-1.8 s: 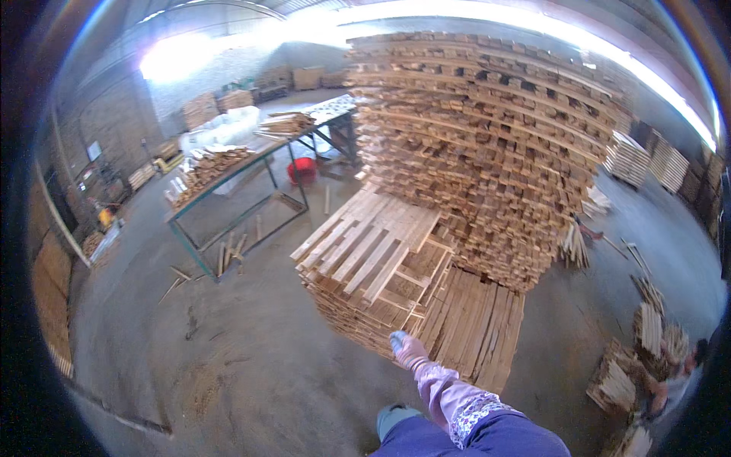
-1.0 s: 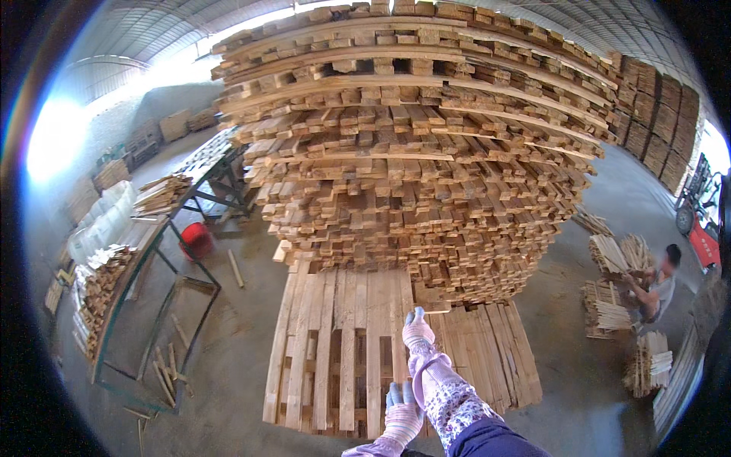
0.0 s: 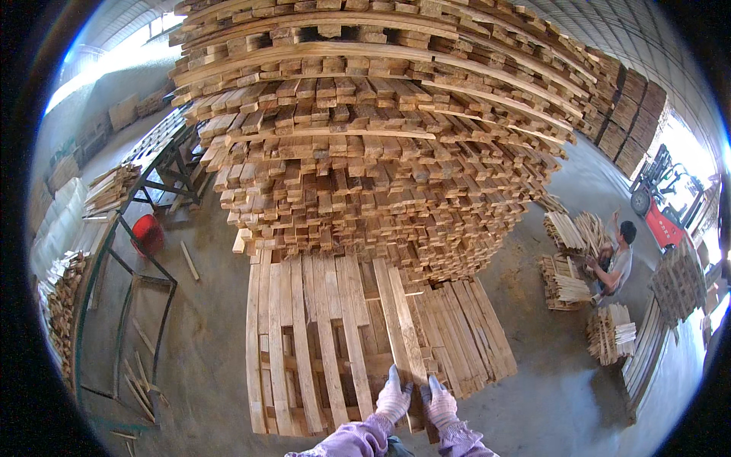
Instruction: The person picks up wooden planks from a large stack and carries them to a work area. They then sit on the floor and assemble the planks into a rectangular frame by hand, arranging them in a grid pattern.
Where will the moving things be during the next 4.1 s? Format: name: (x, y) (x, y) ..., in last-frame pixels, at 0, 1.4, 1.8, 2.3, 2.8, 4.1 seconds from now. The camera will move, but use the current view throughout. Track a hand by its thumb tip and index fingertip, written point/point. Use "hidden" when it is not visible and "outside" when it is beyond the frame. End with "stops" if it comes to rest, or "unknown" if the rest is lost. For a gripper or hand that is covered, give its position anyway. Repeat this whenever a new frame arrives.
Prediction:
wooden plank: (356, 297) (347, 325) (377, 344) stops
wooden plank: (354, 348) (334, 344) (359, 345) (352, 339) stops
wooden plank: hidden hidden (321, 294) (324, 287) (334, 337) (361, 335)
wooden plank: hidden hidden (321, 353) (319, 339) (319, 341) (344, 325)
left hand: (404, 385)/(385, 367) (353, 383)/(341, 371) (370, 388)/(355, 370) (337, 393)/(318, 376) (332, 393)/(319, 372) (315, 392)/(302, 377)
right hand: (415, 391)/(424, 381) (362, 367)/(371, 357) (378, 373)/(388, 363) (327, 292)/(338, 288) (354, 392)/(361, 381) (312, 309)/(320, 303)

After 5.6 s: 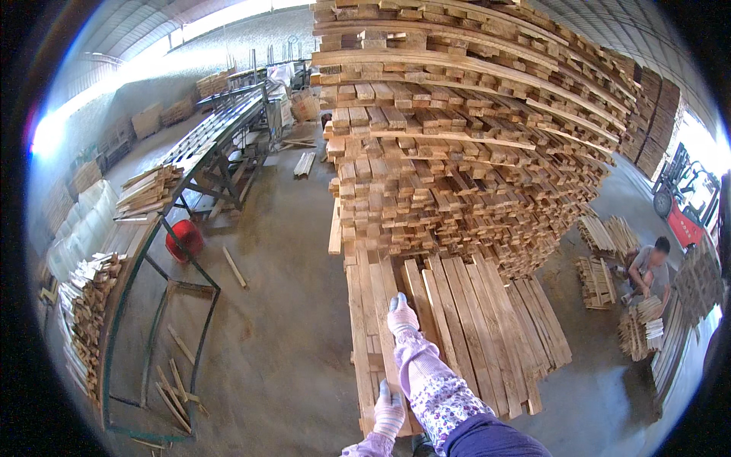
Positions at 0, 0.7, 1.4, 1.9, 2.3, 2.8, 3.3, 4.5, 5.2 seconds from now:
layered stack of wooden planks: (440, 337) (440, 337) (440, 337) (440, 337) (440, 337) (440, 337) (440, 337) (440, 337) (430, 351)
wooden plank: (384, 331) (379, 336) (377, 335) (387, 344) (407, 337) (397, 326) hidden hidden hidden
wooden plank: hidden (387, 286) (386, 288) (407, 330) (424, 343) (410, 323) hidden hidden hidden
wooden plank: hidden hidden hidden hidden (375, 307) (362, 290) (370, 322) (377, 354) hidden
wooden plank: hidden hidden (357, 336) (357, 336) (357, 336) (356, 339) (360, 347) (368, 348) hidden
left hand: (393, 394)/(383, 382) (383, 395)/(374, 379) (385, 391)/(375, 376) (391, 392)/(380, 377) (407, 390)/(401, 381) (369, 380)/(353, 370) (357, 389)/(346, 380) (371, 373)/(374, 374) (350, 290)/(355, 287)
right hand: (390, 297)/(399, 293) (387, 289)/(394, 286) (386, 287)/(394, 282) (417, 368)/(426, 352) (426, 401)/(433, 401) (364, 300)/(381, 288) (374, 357)/(386, 345) (527, 402)/(530, 409) (354, 416)/(378, 429)

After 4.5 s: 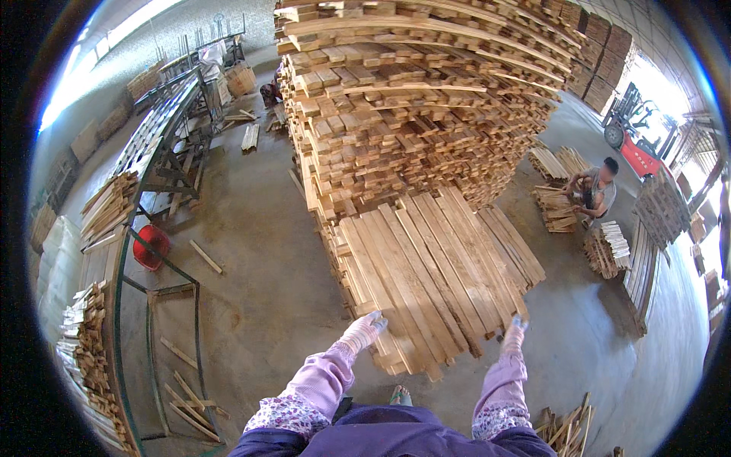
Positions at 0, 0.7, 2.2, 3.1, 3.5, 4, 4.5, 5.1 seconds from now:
layered stack of wooden planks: (428, 278) (431, 284) (431, 286) (429, 297) (422, 298) (449, 304) (473, 344) (444, 390)
wooden plank with bark edge: (434, 278) (434, 278) (444, 281) (441, 285) (435, 289) (448, 301) (465, 331) (452, 381)
left hand: (382, 311)/(384, 312) (340, 241)/(343, 238) (326, 260)/(337, 264) (344, 248)/(348, 256) (364, 245)/(368, 252) (429, 267)/(429, 273) (461, 287)/(459, 293) (494, 312)/(490, 317)
right hand: (525, 313)/(528, 320) (375, 360)/(400, 366) (412, 390)/(412, 383) (430, 387)/(432, 380) (420, 391)/(422, 386) (397, 387)/(400, 384) (349, 387)/(351, 387) (340, 360)/(341, 361)

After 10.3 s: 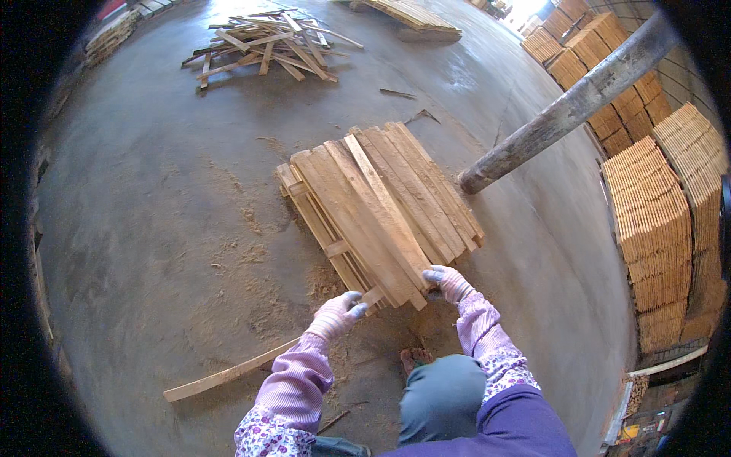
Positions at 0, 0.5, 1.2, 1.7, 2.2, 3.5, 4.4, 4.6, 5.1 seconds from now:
wooden plank: (386, 206) (379, 227) (396, 222) (396, 215) (494, 277) (532, 280) stops
wooden plank: (340, 232) (347, 228) (353, 233) (386, 218) (489, 276) (530, 278) stops
wooden plank: hidden hidden hidden hidden (373, 224) (390, 217) (508, 279) (505, 285) (529, 275)
wooden plank: hidden hidden hidden hidden (353, 235) (353, 235) (358, 237) (384, 223) (489, 261)
left hand: (368, 306)/(359, 292) (359, 293)/(353, 277) (332, 283)/(347, 285) (375, 283)/(374, 279) (385, 284)/(352, 270) (356, 291)/(347, 280) (351, 276)/(348, 269) (366, 279)/(357, 269) (452, 308)/(443, 297)
right hand: (424, 272)/(422, 273) (388, 290)/(377, 289) (387, 293)/(382, 275) (380, 281)/(381, 277) (468, 319)/(481, 319) (407, 271)/(413, 255) (483, 303)/(492, 307) (473, 308)/(496, 302) (459, 288)/(456, 289)

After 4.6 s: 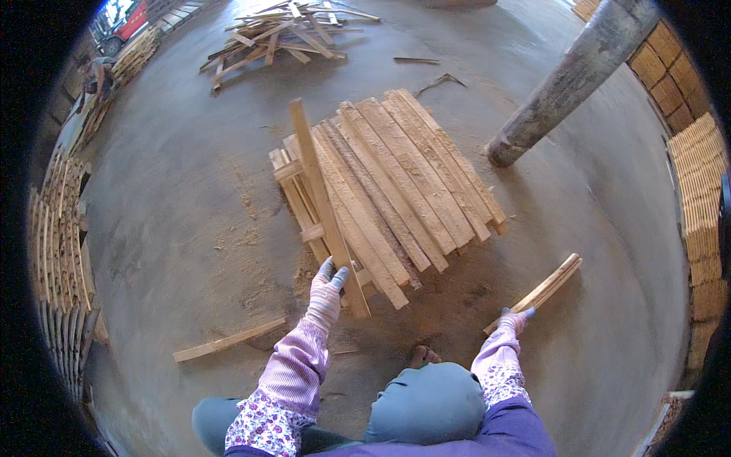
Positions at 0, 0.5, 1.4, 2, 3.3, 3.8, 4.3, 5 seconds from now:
wooden plank: (326, 208) (484, 264) (538, 292) stops
wooden plank: (356, 223) (356, 223) (371, 200) (341, 215) (325, 228) stops
wooden plank: hidden hidden (354, 213) (356, 221) (355, 200) (386, 178) (376, 184) (402, 189)
pair of wooden planks: hidden hidden hidden hidden (354, 211) (354, 211) (354, 211) (368, 193)
left hand: (345, 268)/(342, 255) (451, 315)/(447, 299) (408, 257)/(369, 232) (340, 268)/(341, 248) (351, 283)/(331, 259) (357, 279)/(351, 261) (373, 287)/(369, 269) (398, 300)/(389, 276)
right hand: (506, 312)/(535, 309) (474, 288)/(474, 289) (506, 271)/(522, 259) (387, 301)/(399, 263) (374, 255)/(374, 251) (430, 254)/(427, 214) (426, 267)/(407, 224) (378, 266)/(397, 245)

